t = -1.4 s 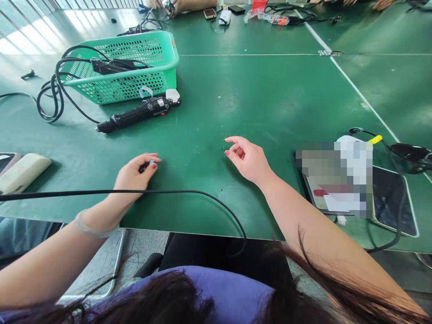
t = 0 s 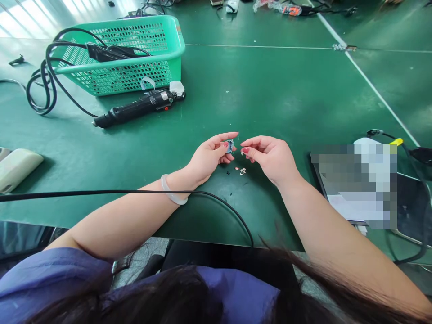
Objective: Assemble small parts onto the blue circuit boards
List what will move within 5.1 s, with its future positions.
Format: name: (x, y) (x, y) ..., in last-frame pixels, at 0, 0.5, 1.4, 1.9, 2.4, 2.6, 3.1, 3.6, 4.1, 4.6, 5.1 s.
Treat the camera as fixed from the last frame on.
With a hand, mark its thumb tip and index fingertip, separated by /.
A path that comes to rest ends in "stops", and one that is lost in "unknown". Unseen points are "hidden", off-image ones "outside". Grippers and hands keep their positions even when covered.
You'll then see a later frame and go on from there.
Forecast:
tiny silver metal part: (237, 168) (237, 168) (237, 168) (237, 168) (237, 168) (237, 168) (237, 168) (237, 168) (238, 160) (240, 149) hidden
left hand: (228, 144)/(238, 136) (241, 156)/(246, 140) (238, 160)/(247, 141) (240, 162)/(246, 143) (237, 150)/(240, 145) (235, 150)/(239, 146) (237, 159)/(246, 145) (232, 148)/(236, 141) (229, 144)/(232, 141) (241, 156)/(238, 148) (240, 156)/(235, 148)
right hand: (241, 150)/(241, 147) (241, 147)/(241, 150) (242, 147)/(239, 154) (242, 150)/(241, 155) (244, 150)/(238, 152) (241, 157)/(237, 156) (242, 152)/(239, 155) (239, 161)/(240, 158) (242, 163)/(241, 169) (244, 149)/(244, 155) (245, 148)/(243, 154)

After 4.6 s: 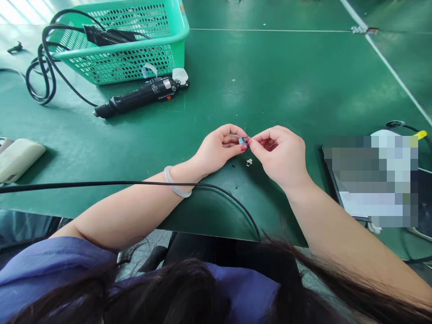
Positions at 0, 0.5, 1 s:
small blue circuit board: (243, 141) (242, 141) (234, 133)
left hand: (248, 147)/(245, 139) (247, 147)/(242, 139) (237, 134)/(236, 128)
right hand: (251, 140)/(252, 146) (253, 138)/(251, 145) (250, 162)/(248, 165)

